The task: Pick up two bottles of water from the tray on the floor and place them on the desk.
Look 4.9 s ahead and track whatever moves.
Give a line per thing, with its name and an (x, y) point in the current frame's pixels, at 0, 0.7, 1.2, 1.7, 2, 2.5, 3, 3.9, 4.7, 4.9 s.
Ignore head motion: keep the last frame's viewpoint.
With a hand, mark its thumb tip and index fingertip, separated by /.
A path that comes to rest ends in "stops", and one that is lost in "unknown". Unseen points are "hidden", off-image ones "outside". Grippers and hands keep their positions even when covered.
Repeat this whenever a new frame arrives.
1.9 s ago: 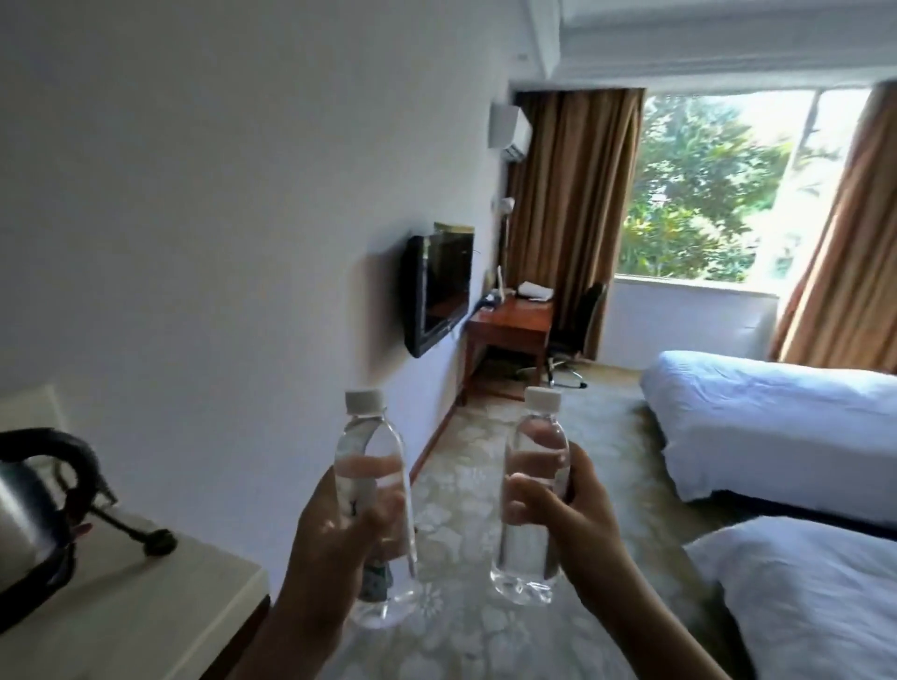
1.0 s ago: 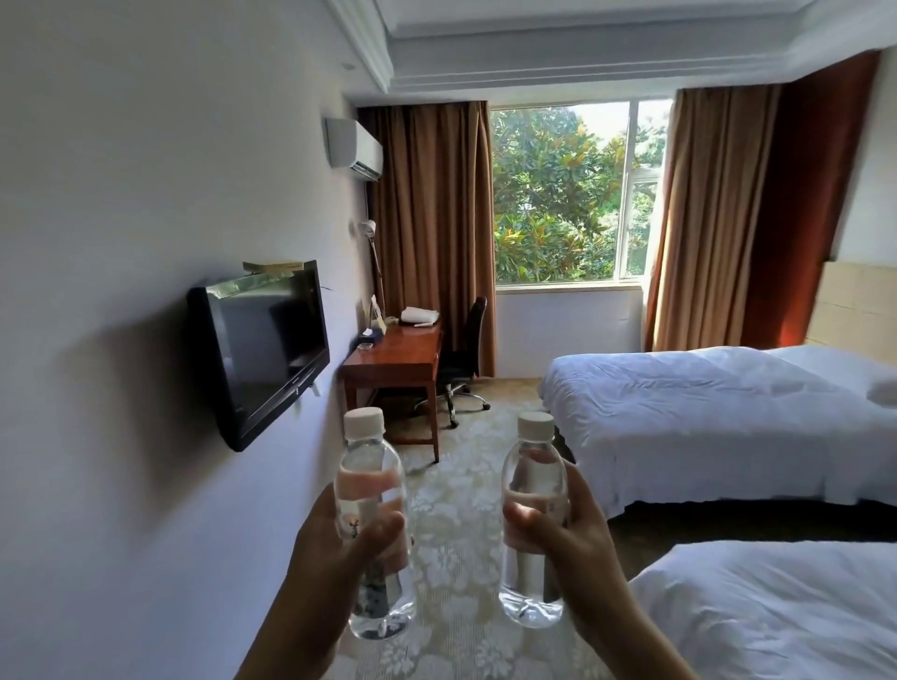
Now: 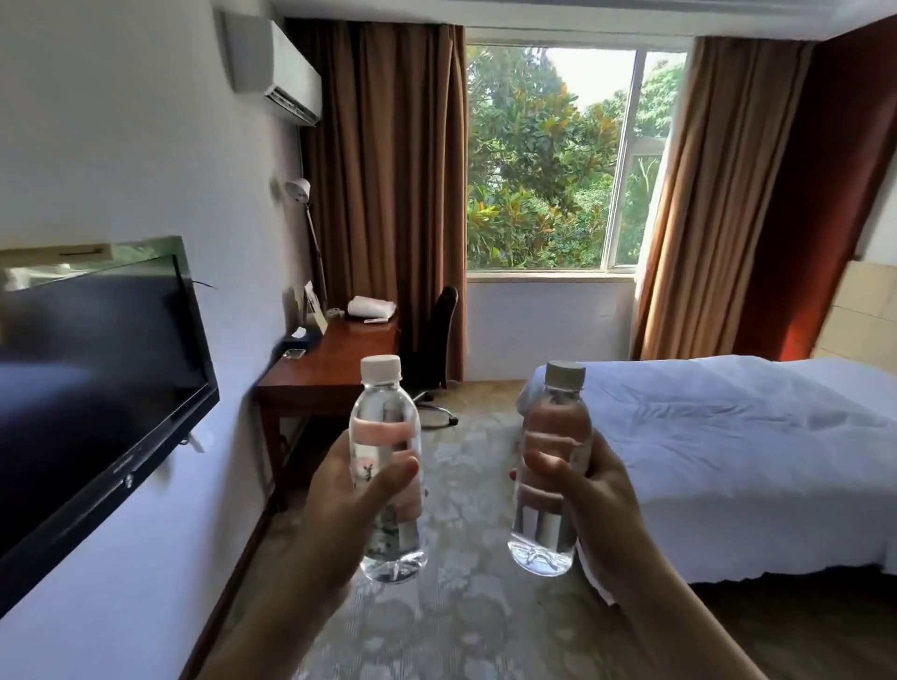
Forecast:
clear water bottle with white cap: (388, 471) (420, 317) (411, 277) (409, 270) (384, 270) (339, 294) (329, 334) (310, 368) (273, 365) (279, 365)
clear water bottle with white cap: (551, 471) (482, 306) (452, 274) (444, 268) (411, 267) (356, 285) (340, 330) (321, 365) (275, 362) (281, 364)
left hand: (413, 467)/(404, 425) (433, 311)/(424, 307) (420, 275)/(414, 270) (418, 267)/(407, 266) (393, 266)/(378, 268) (346, 298)/(337, 294) (338, 337)/(325, 337) (320, 369)/(306, 372) (284, 367)/(272, 371) (288, 367)/(278, 371)
right hand: (532, 461)/(534, 425) (472, 306)/(474, 300) (445, 275)/(449, 271) (438, 271)/(438, 266) (406, 269)/(405, 265) (352, 290)/(351, 283) (340, 335)/(335, 330) (328, 370)/(320, 370) (282, 370)/(277, 366) (288, 372)/(282, 368)

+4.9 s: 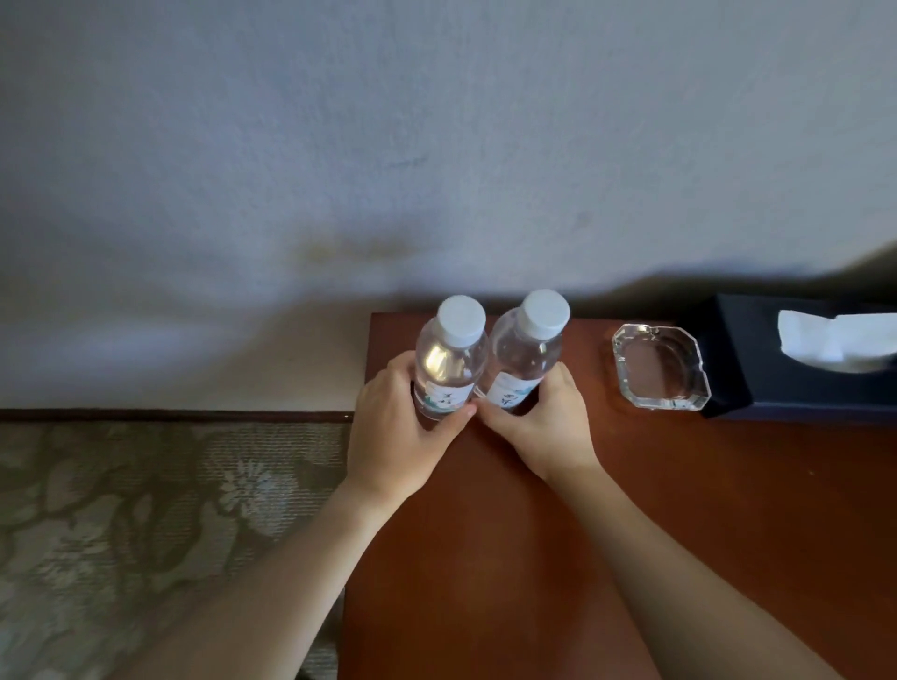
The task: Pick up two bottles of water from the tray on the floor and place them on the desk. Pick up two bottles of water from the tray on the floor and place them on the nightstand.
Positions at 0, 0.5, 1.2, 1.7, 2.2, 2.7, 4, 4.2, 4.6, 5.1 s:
clear water bottle with white cap: (450, 362) (446, 397) (457, 454) (458, 471) hidden hidden hidden hidden hidden hidden
clear water bottle with white cap: (521, 353) (518, 384) (535, 449) (531, 463) hidden hidden hidden hidden hidden hidden
left hand: (475, 401)/(435, 365) (476, 445)/(433, 395) (488, 502)/(443, 448) (458, 540)/(365, 436) unknown
right hand: (474, 402)/(506, 363) (474, 438)/(513, 400) (482, 503)/(514, 449) (509, 572)/(583, 433) unknown

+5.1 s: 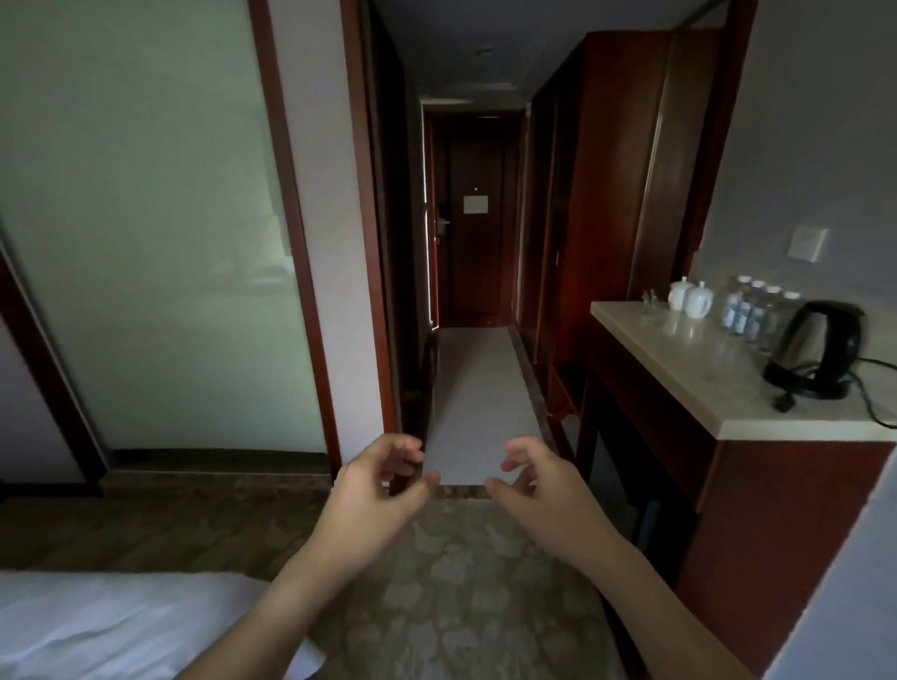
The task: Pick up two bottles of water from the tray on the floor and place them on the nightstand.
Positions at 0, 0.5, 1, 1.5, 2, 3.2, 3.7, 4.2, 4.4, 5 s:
clear water bottle with white cap: hidden hidden hidden hidden (347, 356) (352, 503) (330, 443) (285, 292) (278, 265) (284, 270)
clear water bottle with white cap: hidden hidden hidden hidden (352, 353) (363, 493) (345, 435) (300, 288) (295, 259) (279, 268)
left hand: (437, 474)/(426, 449) (429, 357)/(423, 345) (435, 304)/(432, 295) (388, 313)/(383, 311) (340, 354)/(332, 353) (358, 499)/(345, 500) (340, 440)/(331, 442) (291, 289)/(281, 293) (282, 263)/(273, 264) (284, 268)/(266, 273)
right hand: (487, 477)/(500, 442) (457, 358)/(466, 344) (460, 302)/(466, 295) (409, 316)/(408, 312) (355, 346)/(354, 343) (361, 502)/(360, 491) (344, 441)/(343, 439) (297, 290)/(292, 289) (288, 260)/(284, 258) (282, 266)/(267, 262)

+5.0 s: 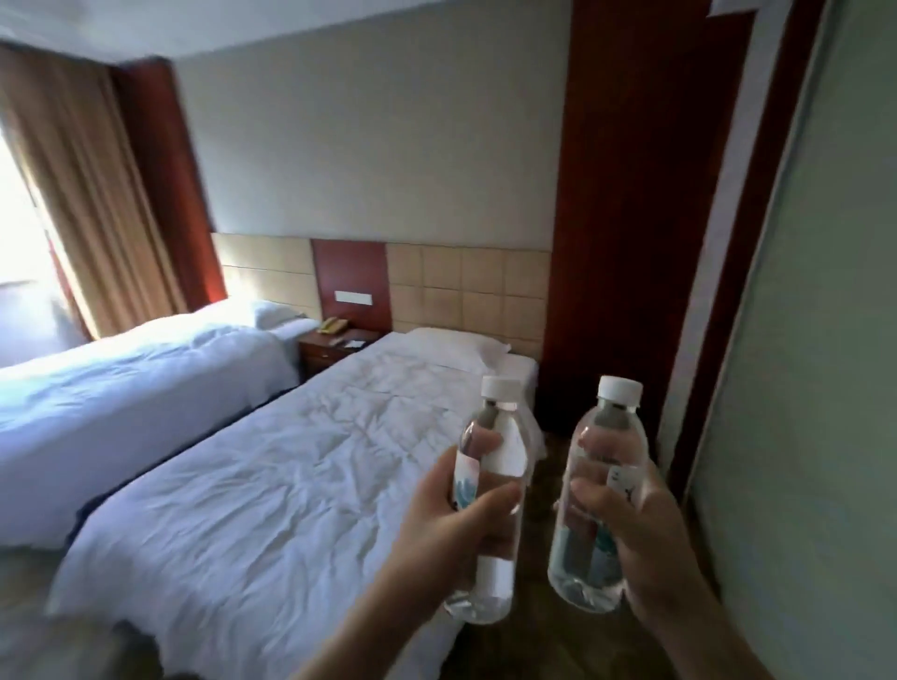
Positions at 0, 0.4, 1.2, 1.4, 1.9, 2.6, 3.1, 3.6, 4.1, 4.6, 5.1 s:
clear water bottle with white cap: (489, 501) outside outside outside outside outside outside outside outside (43, 258) (124, 249)
clear water bottle with white cap: (600, 495) (132, 550) outside outside outside outside outside outside outside (78, 273) (164, 261)
left hand: (523, 499)/(507, 462) outside outside outside outside outside outside outside outside (49, 258)/(63, 258) (129, 249)/(137, 249)
right hand: (576, 494)/(581, 449) (31, 576)/(75, 508) outside outside outside outside outside outside outside (71, 268)/(89, 266) (158, 258)/(171, 254)

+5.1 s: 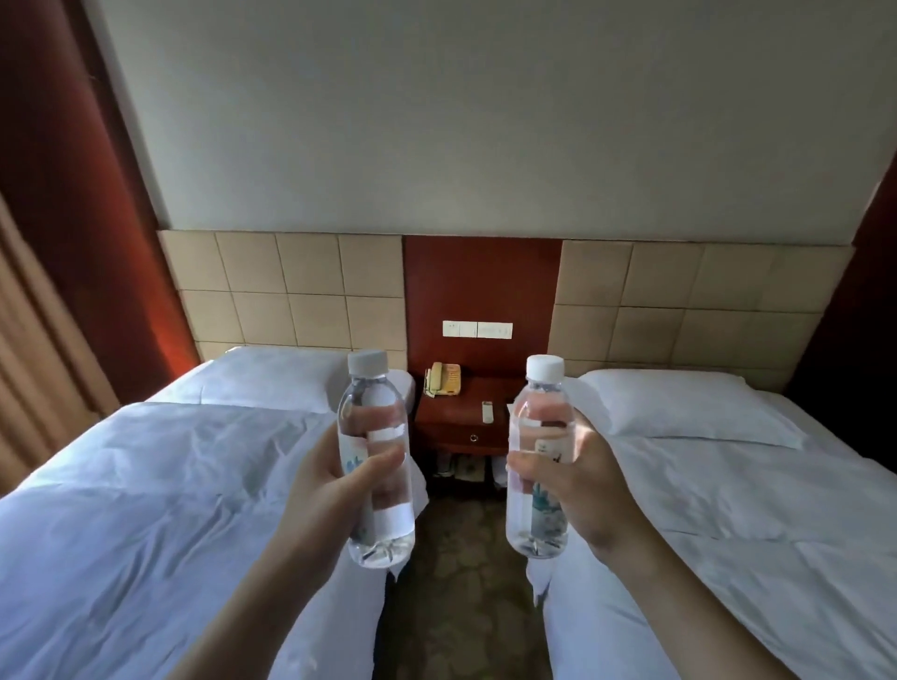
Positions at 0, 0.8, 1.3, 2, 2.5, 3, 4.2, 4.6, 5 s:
clear water bottle with white cap: (376, 461) (462, 286) (477, 280) (483, 321) (483, 377) (484, 385) (488, 376) (492, 335) (492, 335)
clear water bottle with white cap: (540, 458) (518, 298) (513, 285) (504, 321) (504, 373) (505, 384) (503, 373) (502, 343) (502, 343)
left hand: (400, 452)/(396, 425) (472, 282)/(469, 280) (488, 279)/(483, 273) (490, 321)/(484, 316) (489, 377)/(483, 371) (489, 388)/(485, 377) (491, 381)/(485, 372) (496, 322)/(487, 318) (521, 246)/(520, 242)
right hand: (503, 449)/(525, 410) (506, 297)/(515, 288) (504, 287)/(509, 279) (496, 325)/(502, 318) (495, 379)/(502, 368) (496, 385)/(503, 383) (492, 380)/(500, 374) (505, 327)/(514, 322) (537, 247)/(544, 245)

